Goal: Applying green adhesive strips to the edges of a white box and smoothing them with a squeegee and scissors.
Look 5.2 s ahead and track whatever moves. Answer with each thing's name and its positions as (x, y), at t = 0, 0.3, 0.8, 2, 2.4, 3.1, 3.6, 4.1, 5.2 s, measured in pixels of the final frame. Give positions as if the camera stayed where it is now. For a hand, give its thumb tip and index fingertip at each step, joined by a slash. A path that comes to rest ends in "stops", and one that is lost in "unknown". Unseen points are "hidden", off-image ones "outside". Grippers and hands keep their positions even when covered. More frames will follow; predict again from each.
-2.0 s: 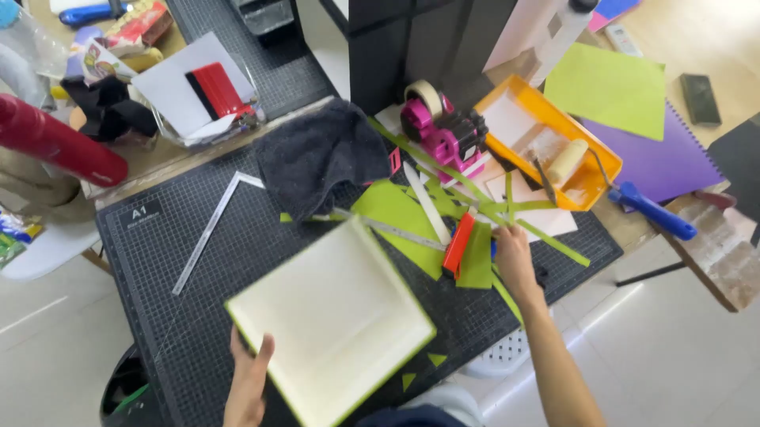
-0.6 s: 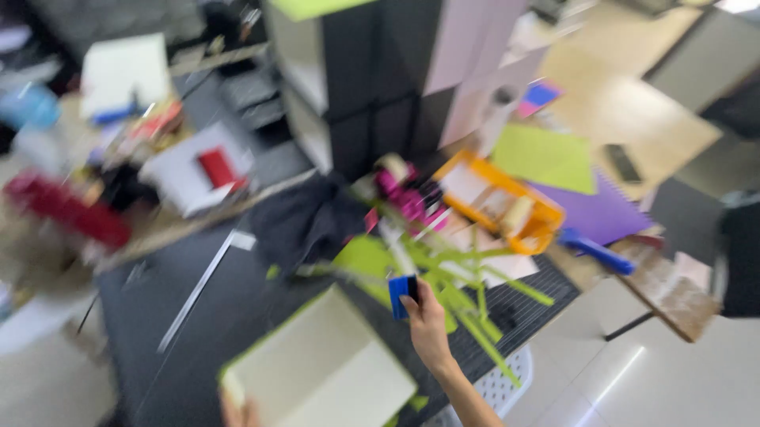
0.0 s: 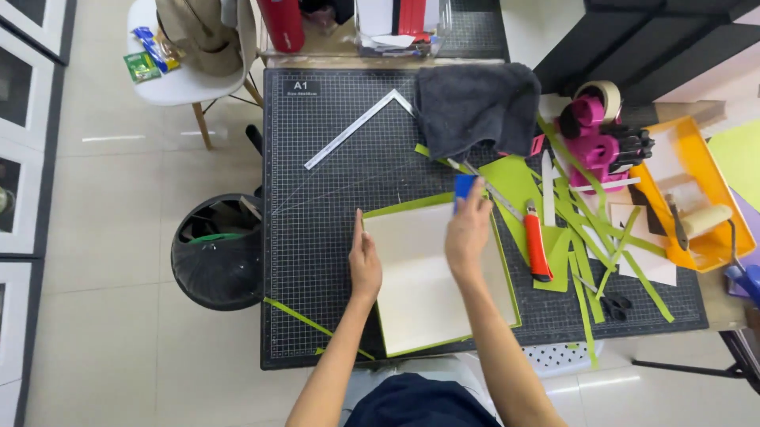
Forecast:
blue squeegee: (467, 190) (418, 197) (420, 196) (496, 183) (482, 181) (508, 244) stops
left hand: (368, 235)/(360, 214) (357, 234)/(356, 213) (356, 231)/(354, 212) (364, 231)/(357, 210) (365, 232)/(357, 211) (403, 190)/(382, 179) (441, 146)/(447, 141) (434, 148)/(441, 152) (410, 271)/(406, 257)
right hand: (460, 202)/(480, 179) (423, 213)/(433, 185) (409, 208)/(420, 182) (491, 194)/(499, 168) (497, 205)/(488, 177) (523, 212)/(526, 198) (523, 238)/(519, 229) (483, 197)/(488, 191) (492, 215)/(494, 214)

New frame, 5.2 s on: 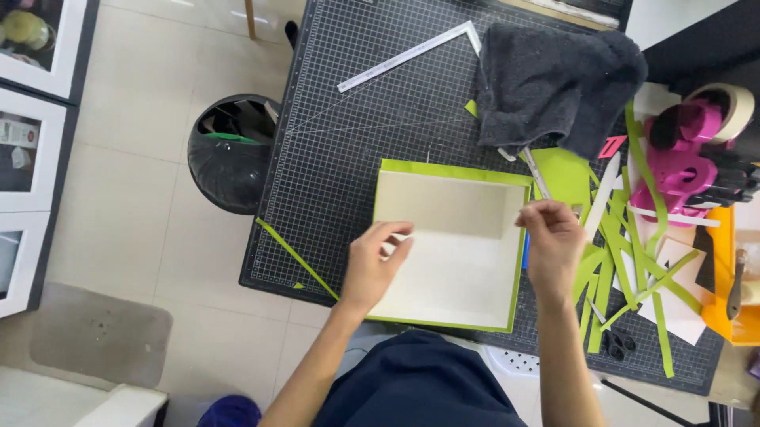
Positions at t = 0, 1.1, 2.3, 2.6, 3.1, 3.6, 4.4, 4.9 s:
black-handled scissors: (615, 340) (615, 340) (615, 340) (615, 340) (615, 340) (615, 340) (605, 336) (542, 388)
small green paper piece: hidden hidden hidden (520, 252) (525, 264) (532, 278) (481, 267) (462, 302)
left hand: (411, 241)/(412, 225) (401, 170)/(403, 166) (457, 246)/(451, 222) (532, 274)/(527, 248) (528, 274)/(535, 267) (531, 288)/(534, 276) (477, 269)/(478, 263) (453, 307)/(452, 303)
right hand: (527, 208)/(529, 207) (457, 258)/(458, 255) (488, 235)/(492, 227) (521, 254)/(529, 246) (516, 273)/(523, 263) (528, 285)/(538, 280) (610, 363)/(627, 335) (536, 404)/(530, 365)

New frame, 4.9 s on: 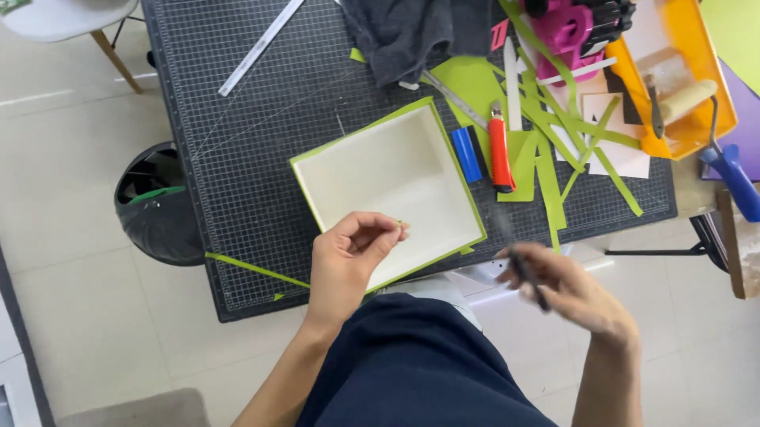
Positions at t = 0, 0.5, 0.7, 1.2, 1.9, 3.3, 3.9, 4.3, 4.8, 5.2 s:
black-handled scissors: (524, 273) (441, 303) (417, 310) (423, 335) (423, 342) (406, 310) (397, 306) (398, 307) (398, 305) (396, 298)
small green paper piece: (404, 225) (354, 302) (338, 305) (329, 344) (319, 363) (319, 323) (319, 318) (320, 321) (316, 321) (307, 314)
left hand: (397, 234)/(395, 230) (350, 309)/(319, 305) (334, 317)/(304, 309) (327, 353)/(307, 335) (316, 371)/(298, 351) (327, 335)/(346, 301) (324, 328)/(346, 297) (326, 331)/(350, 303) (325, 331)/(346, 302) (296, 316)/(333, 284)
right hand: (522, 287)/(505, 258) (454, 338)/(429, 294) (425, 344)/(407, 302) (438, 379)/(407, 329) (445, 380)/(409, 331) (425, 330)/(394, 305) (413, 325)/(384, 304) (415, 326)/(382, 301) (421, 323)/(386, 300) (416, 319)/(384, 294)

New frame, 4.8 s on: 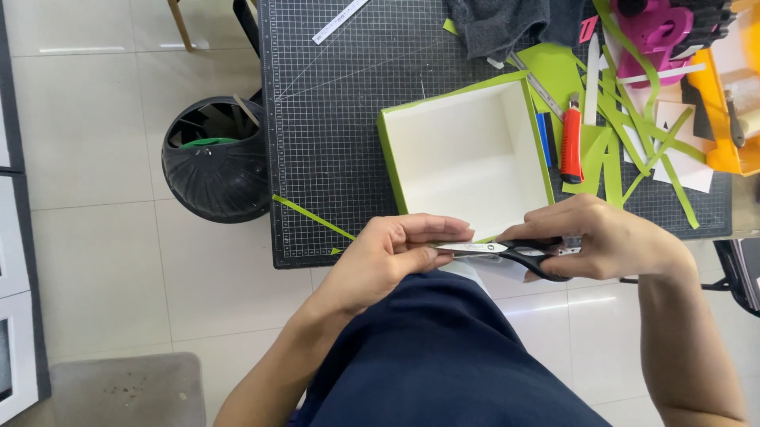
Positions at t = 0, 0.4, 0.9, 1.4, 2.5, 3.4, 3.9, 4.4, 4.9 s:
black-handled scissors: (503, 249) (504, 241) (481, 228) (573, 167) (596, 200) stops
glue brush: (734, 116) (734, 116) (734, 116) (734, 116) hidden (424, 71) (425, 74) (715, 50) outside
small green paper piece: (435, 246) (428, 236) (420, 210) (379, 147) (395, 148) (414, 160) (413, 162) (420, 160) (524, 140)
left hand: (444, 255)/(468, 230) (422, 234)/(454, 212) (420, 215)/(420, 193) (377, 152)/(369, 146) (398, 147)/(382, 126) (414, 163)/(411, 157) (414, 164)/(410, 159) (421, 165)/(411, 162) (519, 141)/(517, 141)
right hand: (534, 265)/(497, 240) (530, 261)/(498, 232) (507, 245)/(490, 204) (580, 191)/(579, 163) (697, 44)/(694, 41) (420, 78)/(412, 79) (419, 78)/(412, 80) (693, 33)/(695, 29) outside

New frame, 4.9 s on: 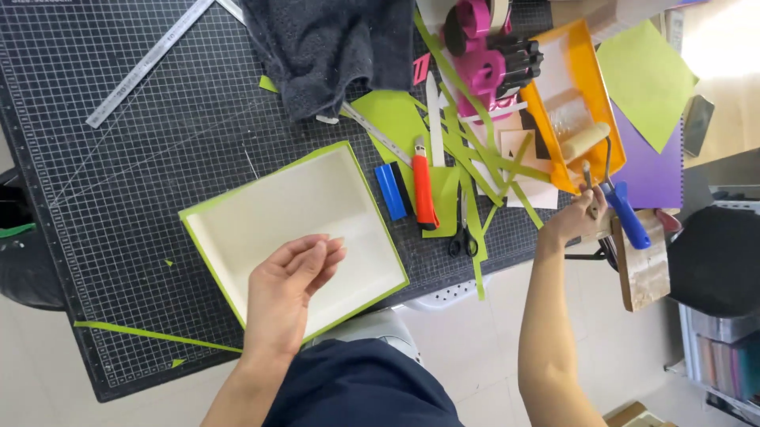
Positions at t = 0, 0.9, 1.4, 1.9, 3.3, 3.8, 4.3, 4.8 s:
glue brush: (590, 192) (571, 179) stops
small green paper piece: (330, 242) (346, 307) (284, 324) (228, 315) (183, 184) (185, 184) (182, 183) (176, 184)
left hand: (321, 249)/(326, 241) (316, 329)/(318, 283) (264, 336)/(265, 288) (207, 329)/(207, 282) (172, 210)/(164, 184) (175, 210)/(164, 183) (189, 212)/(177, 184) (187, 213)/(170, 183)
right hand: (592, 193)/(596, 186) (356, 318)/(358, 305) (292, 324)/(298, 318) (245, 312)/(248, 310) (187, 189)/(188, 187) (191, 189)/(190, 188) (190, 191)/(197, 188) (182, 188)/(184, 183)

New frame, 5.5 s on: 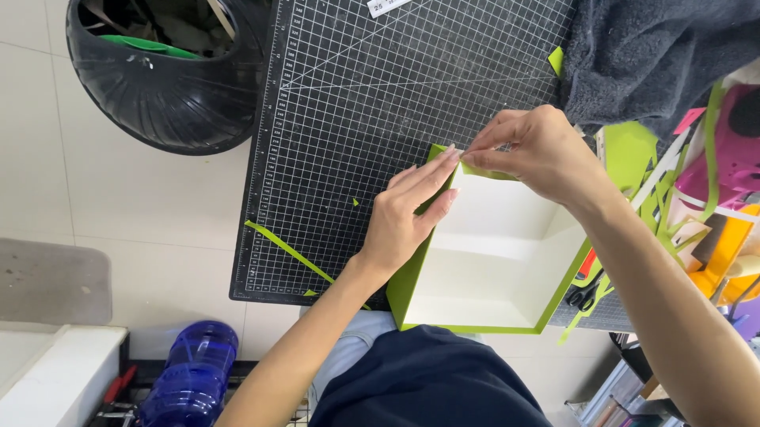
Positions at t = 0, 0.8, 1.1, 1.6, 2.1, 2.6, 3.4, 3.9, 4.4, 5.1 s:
white box with green edges: (484, 246) (484, 246) (491, 245) (501, 256) (501, 256) (502, 259) (502, 262) stops
blue squeegee: hidden hidden hidden hidden (577, 218) (595, 195) (502, 191) (474, 193) (458, 197) (476, 213)
left hand: (460, 193)/(465, 155) (461, 193)/(463, 154) (456, 197)/(452, 154) (413, 204)/(413, 235) (495, 172)/(540, 132) (448, 227)/(413, 170) (426, 237)/(405, 179) stops
right hand: (468, 165)/(468, 156) (467, 160)/(467, 152) (505, 129)/(499, 132) (650, 260)/(641, 266) (549, 230)/(593, 224) (587, 207)/(624, 198) (491, 199)/(523, 173) (472, 200)/(498, 169) (462, 204)/(475, 175) (481, 216)/(490, 184)

